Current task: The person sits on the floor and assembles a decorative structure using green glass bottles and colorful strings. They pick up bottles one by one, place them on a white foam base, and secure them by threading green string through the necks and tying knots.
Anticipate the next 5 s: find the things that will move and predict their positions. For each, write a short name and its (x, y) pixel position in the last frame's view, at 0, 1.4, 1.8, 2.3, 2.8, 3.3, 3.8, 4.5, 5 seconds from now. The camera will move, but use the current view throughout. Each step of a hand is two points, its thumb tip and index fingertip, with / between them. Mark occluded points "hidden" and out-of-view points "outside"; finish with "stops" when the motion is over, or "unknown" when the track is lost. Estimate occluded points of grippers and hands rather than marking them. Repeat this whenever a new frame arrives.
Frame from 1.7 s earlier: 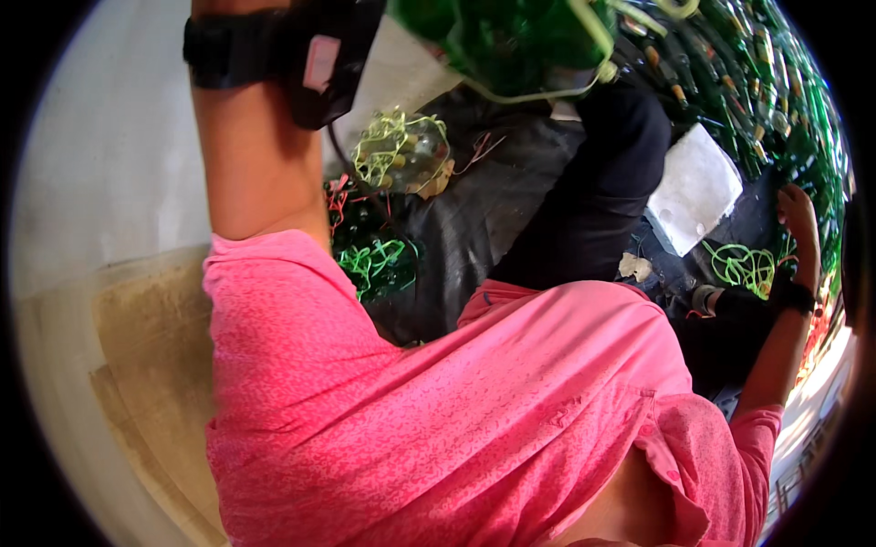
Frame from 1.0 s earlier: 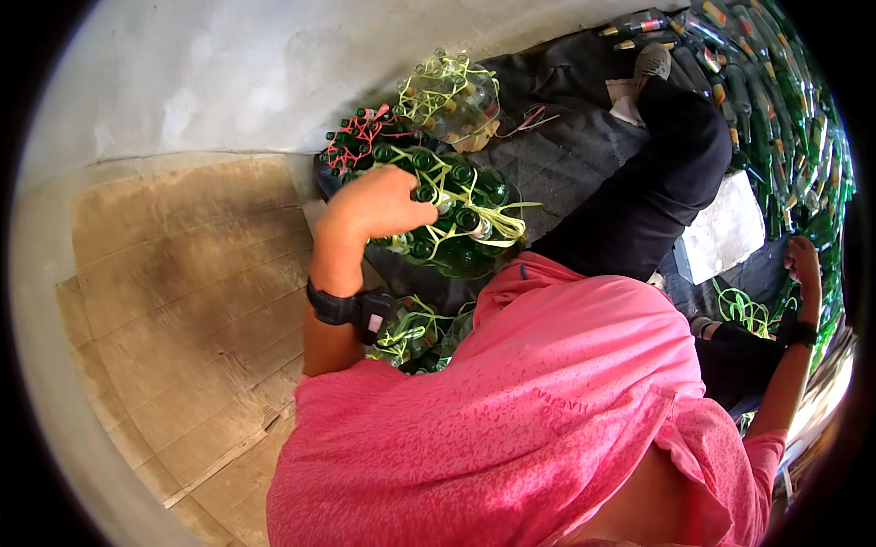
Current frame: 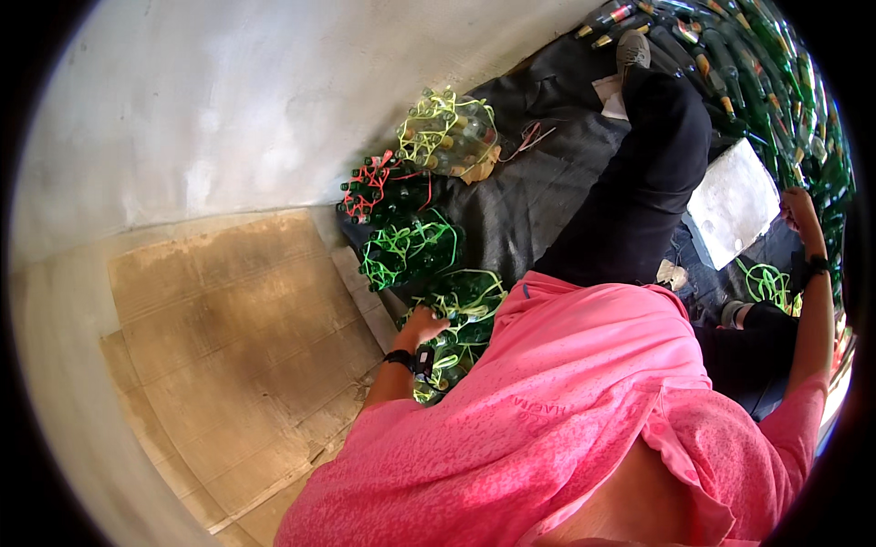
left hand: (448, 322)/(434, 325) (459, 150)/(451, 161) unknown
right hand: (785, 193)/(785, 199) (790, 197)/(788, 200) (798, 221)/(796, 224) (773, 215)/(770, 214) (773, 211)/(771, 211) (771, 186)/(767, 185) (764, 199)/(761, 198) (739, 140)/(736, 136) (728, 118)/(725, 122)

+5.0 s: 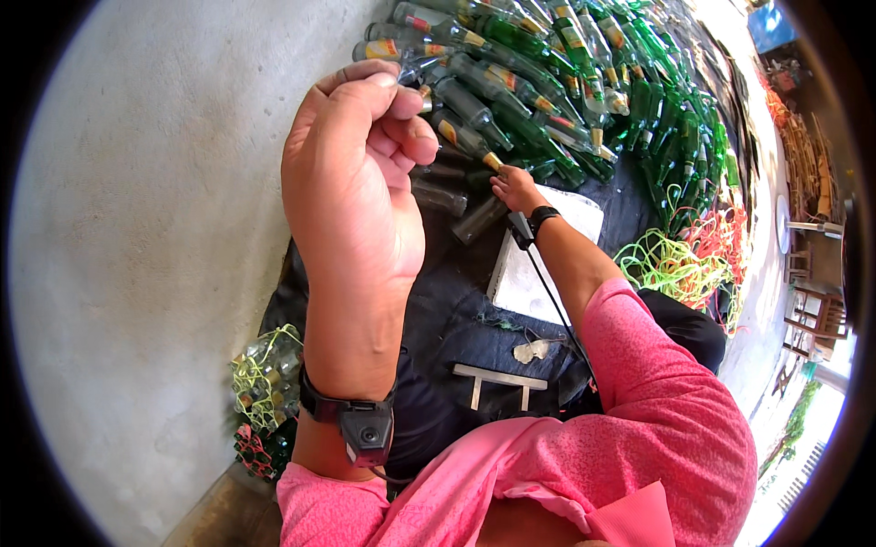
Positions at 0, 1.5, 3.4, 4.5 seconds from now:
clear glass bottle with gold neck label: (464, 141) (601, 249) (565, 313) (566, 312)
left hand: (376, 78)/(389, 67) (561, 185)/(553, 166) (533, 164)/(528, 149) (478, 174)/(470, 158)
right hand: (501, 163)/(500, 168) (616, 228)/(627, 227) (576, 310)/(588, 302) (577, 321)/(586, 301)

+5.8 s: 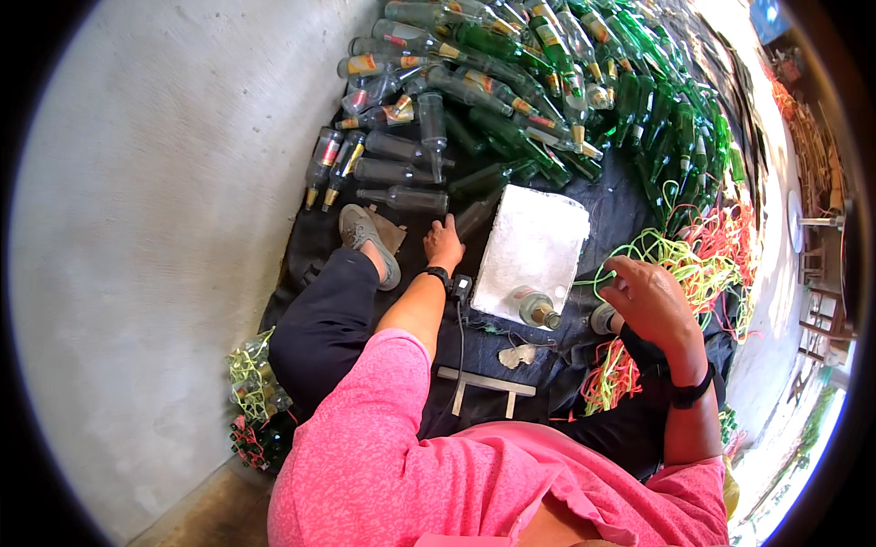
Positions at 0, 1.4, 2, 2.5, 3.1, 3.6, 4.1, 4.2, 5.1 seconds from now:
clear glass bottle: (472, 219) (615, 125) (607, 197) (611, 243) (564, 269) (543, 271) stops
left hand: (457, 245)/(447, 220) (558, 225)/(554, 167) (541, 230)/(548, 180) (518, 230)/(513, 201) (503, 233)/(505, 212) (495, 225)/(498, 207) (490, 216)/(491, 193) (479, 195)/(478, 169) (432, 178)/(427, 152)
right hand: (610, 294)/(612, 268) (701, 191)/(682, 170) (683, 180)/(673, 178) (628, 208)/(649, 207) (580, 254)/(594, 246) (554, 262)/(570, 249) (553, 266)/(568, 255) (554, 267)/(568, 257) (568, 283)/(560, 258)

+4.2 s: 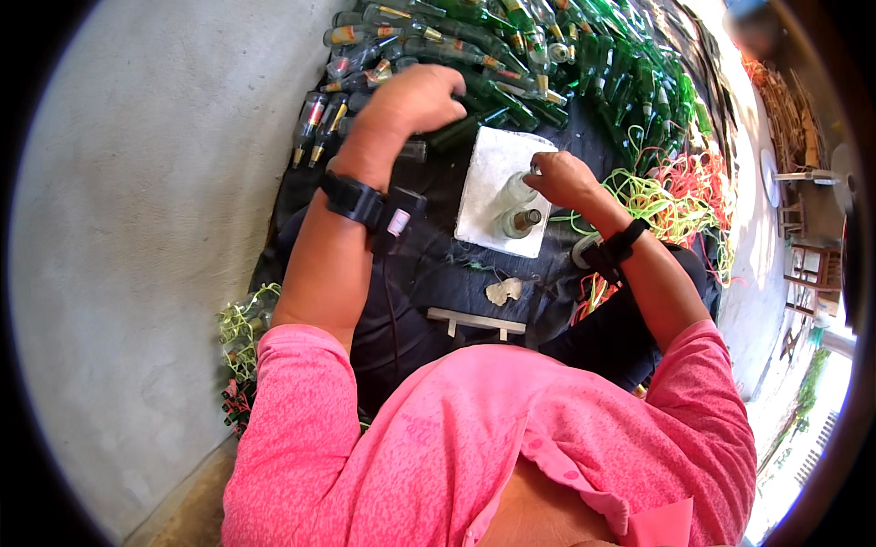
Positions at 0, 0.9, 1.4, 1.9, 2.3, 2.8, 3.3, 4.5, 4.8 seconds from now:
clear glass bottle: (409, 150) (409, 150) (409, 150) (409, 150) (388, 107) (397, 124) outside (724, 84) (611, 107)
left hand: (455, 105)/(453, 88) (415, 96)/(410, 80) (424, 138)/(424, 137) (412, 157)/(415, 163) (397, 141)/(401, 152) (399, 144)/(401, 156) (465, 19)/(448, 7) (500, 95)/(498, 62) (487, 95)/(479, 78)
right hand: (529, 179)/(541, 173) (543, 192)/(533, 172) (558, 180)/(549, 157) (584, 169)/(582, 150) (598, 160)/(597, 144) (596, 155)/(598, 139) (583, 123)/(585, 115) (585, 66)/(593, 70) (571, 87)/(587, 97)

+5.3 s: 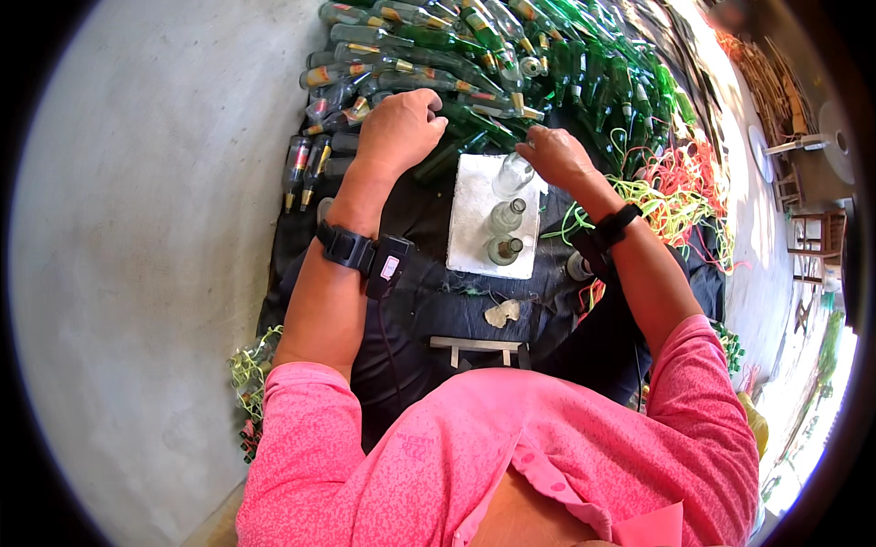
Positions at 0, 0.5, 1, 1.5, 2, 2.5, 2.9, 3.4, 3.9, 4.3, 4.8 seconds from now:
left hand: (443, 121)/(435, 109) (433, 119)/(425, 108) (430, 92)/(427, 89) (340, 51)/(358, 45) (250, 70)/(274, 53) (293, 70)/(302, 71) (345, 94)/(348, 96) (414, 192)/(418, 194) (406, 173)/(404, 175) (409, 160)/(399, 166) (405, 157)/(402, 162)
right hand: (521, 148)/(537, 149) (511, 172)/(527, 167) (515, 174)/(523, 164) (516, 174)/(519, 163) (521, 172)/(522, 167) (520, 178)/(523, 167) (526, 173)/(531, 166) (555, 166)/(556, 160) (570, 164)/(571, 153) (565, 158)/(566, 149) (559, 148)/(561, 143)

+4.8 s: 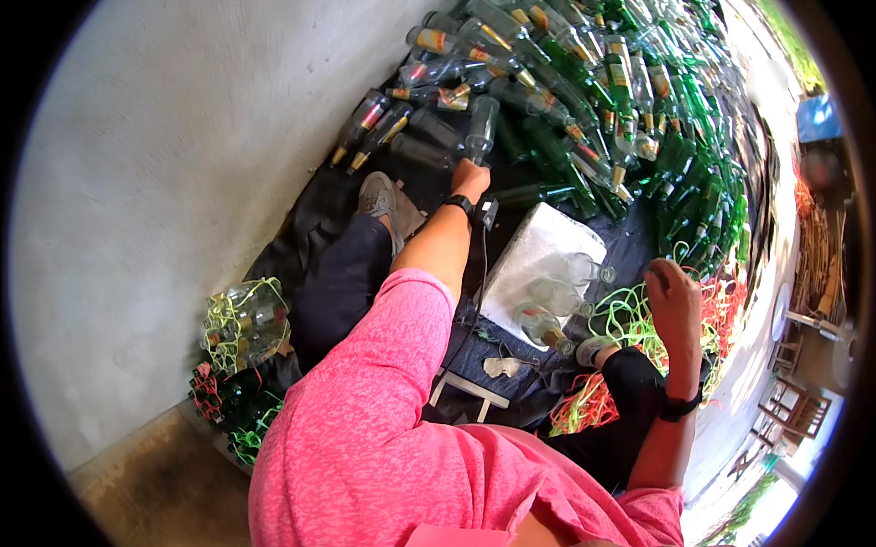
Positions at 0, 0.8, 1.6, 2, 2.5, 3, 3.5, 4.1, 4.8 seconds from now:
clear glass bottle: (480, 131) (772, 213) (752, 215) (710, 211) (650, 228) (618, 246) (605, 245) (597, 243) (596, 242)
left hand: (483, 169)/(475, 171) (657, 235)/(660, 233) (597, 237)/(589, 225) (589, 242)/(583, 229) (581, 207)/(572, 195) (583, 207)/(574, 195) (583, 212)/(574, 200) (579, 213)/(570, 201) (569, 191)/(560, 179)
right hand: (654, 275)/(657, 268) (686, 246)/(661, 224) (698, 222)/(693, 237) (681, 230)/(679, 243) (649, 229)/(660, 226) (629, 227)/(635, 221) (621, 232)/(622, 225) (610, 233)/(611, 226) (616, 237)/(611, 221)

